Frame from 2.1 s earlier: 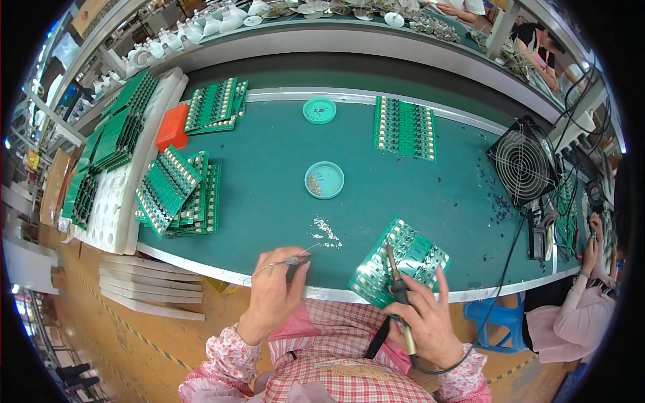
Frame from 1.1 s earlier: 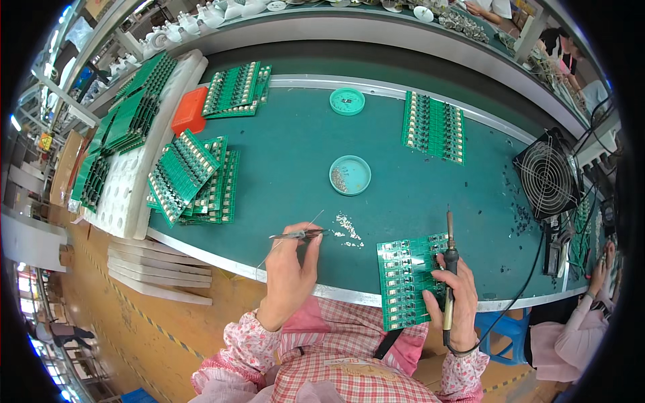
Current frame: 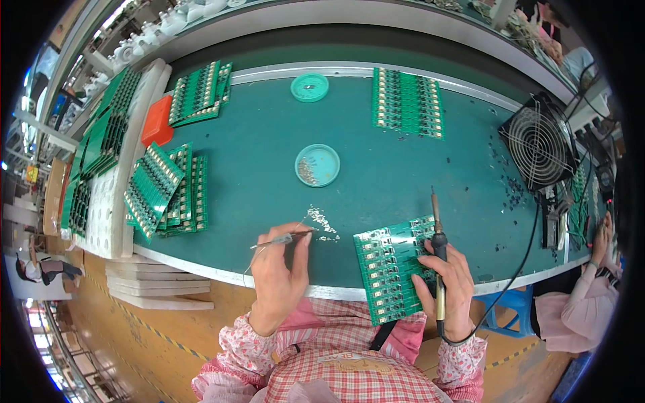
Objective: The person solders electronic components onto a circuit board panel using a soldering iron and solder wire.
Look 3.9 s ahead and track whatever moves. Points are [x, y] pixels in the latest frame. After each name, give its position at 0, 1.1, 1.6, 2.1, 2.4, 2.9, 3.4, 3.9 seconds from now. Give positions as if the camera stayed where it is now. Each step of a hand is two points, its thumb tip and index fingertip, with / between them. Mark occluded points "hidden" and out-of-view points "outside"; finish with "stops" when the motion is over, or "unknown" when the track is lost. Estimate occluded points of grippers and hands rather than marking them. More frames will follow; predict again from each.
soldering iron: [439, 252] [455, 265] [436, 277] [434, 279] [431, 278] [418, 273] [416, 280] [429, 282]
metal tweezers: [284, 239] [341, 252] stops
thin solder wire: [268, 247] [315, 255] stops
left hand: [305, 238]/[303, 232] [351, 250]/[354, 241] unknown
right hand: [418, 278]/[426, 259] [436, 281]/[448, 267] [431, 292]/[438, 279] [428, 294]/[435, 282] [425, 293]/[432, 282] [409, 274]/[415, 268] [403, 280]/[408, 275] [416, 287]/[421, 278]

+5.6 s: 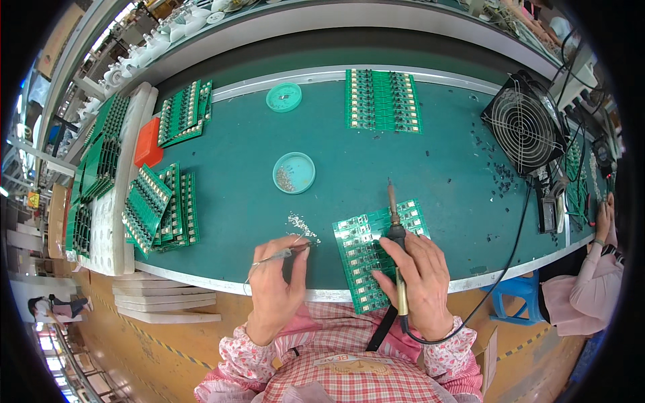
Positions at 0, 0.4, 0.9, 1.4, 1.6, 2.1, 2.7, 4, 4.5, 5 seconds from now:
soldering iron: [397, 245] [419, 243] [418, 244] [421, 246] [420, 246] [419, 247] [437, 262] [407, 271] [400, 269] [396, 280]
metal tweezers: [283, 253] [291, 256] [293, 260] [317, 246] [321, 247] [321, 251] [330, 252] [325, 249] [327, 251] [329, 255]
thin solder wire: [270, 257] [278, 260] [280, 262] [292, 255] [295, 254] [296, 255] [303, 256] stops
left hand: [303, 255]/[303, 244] [304, 256]/[304, 248] [306, 257]/[307, 249] [329, 247]/[331, 241] [333, 247]/[335, 239] stops
right hand: [379, 275]/[384, 243] [399, 265]/[409, 242] [399, 266]/[408, 244] [402, 265]/[411, 244] [402, 266]/[410, 245] [401, 266]/[411, 245] [420, 274]/[431, 260] [398, 280]/[400, 273] [391, 269]/[393, 264] [380, 280]/[384, 274]

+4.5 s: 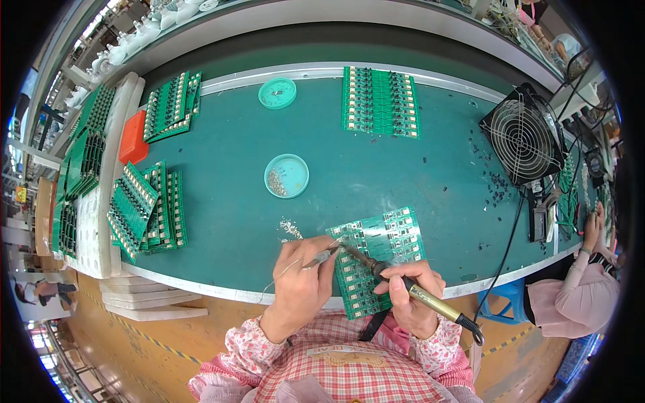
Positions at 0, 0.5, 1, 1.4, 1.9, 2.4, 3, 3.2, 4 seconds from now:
soldering iron: [395, 278] [390, 289] [405, 260] [392, 239] [415, 242] [412, 243] stops
metal tweezers: [321, 257] [323, 261] [326, 254] [283, 248] [280, 254] [284, 260] [285, 263] [286, 263] [317, 251]
thin solder wire: [295, 262] [296, 264] [298, 260] [266, 257] [264, 259] [267, 262] [267, 263] [267, 264] [290, 256]
left hand: [330, 254]/[334, 244] [330, 255]/[334, 244] [333, 253]/[336, 245] [301, 249]/[300, 241] [295, 255]/[295, 248] [297, 258]/[299, 249] [299, 260]/[301, 251] [300, 260]/[301, 253] [329, 253]/[331, 245]
right hand: [386, 278]/[388, 273] [375, 289]/[379, 283] [382, 281]/[394, 263] [362, 273]/[383, 234] [382, 266]/[404, 241] stops

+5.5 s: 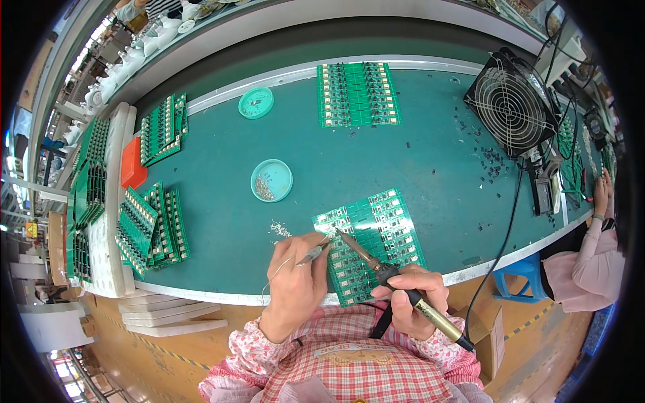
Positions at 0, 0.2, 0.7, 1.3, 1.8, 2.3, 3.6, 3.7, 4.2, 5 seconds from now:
green circuit board panel: [369, 246] [369, 246] [369, 246] [369, 246] [369, 246] [369, 246] [370, 231] [363, 232] [365, 232] [368, 235]
soldering iron: [395, 280] [395, 279] [391, 275] [389, 283] [365, 290] [393, 264] [387, 252] [375, 251] [396, 265] [400, 266]
metal tweezers: hidden [313, 252] [314, 254] [315, 253] [312, 250] [312, 251] [285, 257] [275, 260] [294, 253] [312, 254]
thin solder wire: hidden [287, 261] [287, 261] [288, 260] [286, 258] [286, 258] [264, 266] [257, 269] [273, 258] [286, 260]
right hand: [381, 294]/[393, 279] [381, 293]/[392, 279] [379, 273]/[384, 267] [366, 279]/[372, 271] [352, 286]/[357, 278] [375, 279]/[383, 260] [368, 263]/[376, 237] [363, 266]/[370, 241] [380, 267]/[387, 254] [383, 274]/[391, 263]

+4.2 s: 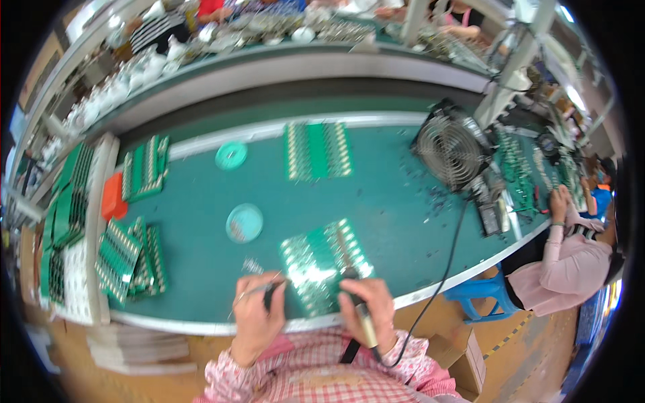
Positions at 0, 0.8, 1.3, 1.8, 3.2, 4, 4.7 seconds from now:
soldering iron: [355, 292] [359, 293] [357, 294] [359, 299] [357, 302] [351, 304] [343, 312]
metal tweezers: [265, 287] [281, 288] stops
thin solder wire: [247, 292] [258, 294] stops
left hand: [280, 288]/[280, 284] [291, 288]/[292, 280] stops
right hand: [341, 296]/[346, 282] [345, 301]/[351, 291] [346, 302]/[350, 293] [344, 307]/[352, 298] [350, 303]/[355, 298] [338, 304]/[344, 298] [324, 313]/[334, 305]

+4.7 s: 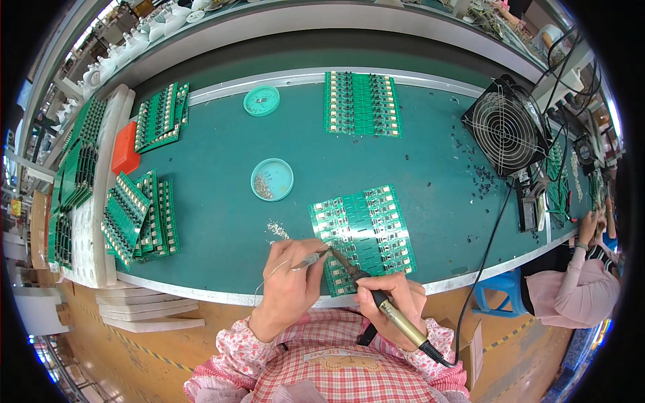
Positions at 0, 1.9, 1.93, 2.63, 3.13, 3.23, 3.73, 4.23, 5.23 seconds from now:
soldering iron: [375, 293] [379, 292] [379, 291] [375, 264] [354, 281] [361, 276] [438, 251] [427, 257] [432, 249]
metal tweezers: [310, 259] [311, 258] [311, 258] [300, 267] [296, 316] [293, 307] [273, 265] [259, 267] [239, 246]
thin solder wire: [285, 262] [285, 261] [285, 261] [273, 270] [270, 300] [272, 295] [241, 270] [244, 260] [234, 246]
left hand: [319, 258]/[324, 247] [320, 258]/[322, 248] [320, 259]/[323, 248] [311, 266]/[314, 257] [303, 308]/[317, 298] [304, 301]/[313, 292] [290, 254]/[290, 248] [281, 253]/[276, 241] [267, 236]/[264, 227]
right hand: [354, 291]/[366, 283] [361, 290]/[370, 283] [362, 290]/[371, 284] [357, 277]/[354, 260] [347, 303]/[343, 295] [351, 296]/[349, 288] [415, 262]/[422, 251] [397, 283]/[410, 258] [405, 264]/[416, 246]

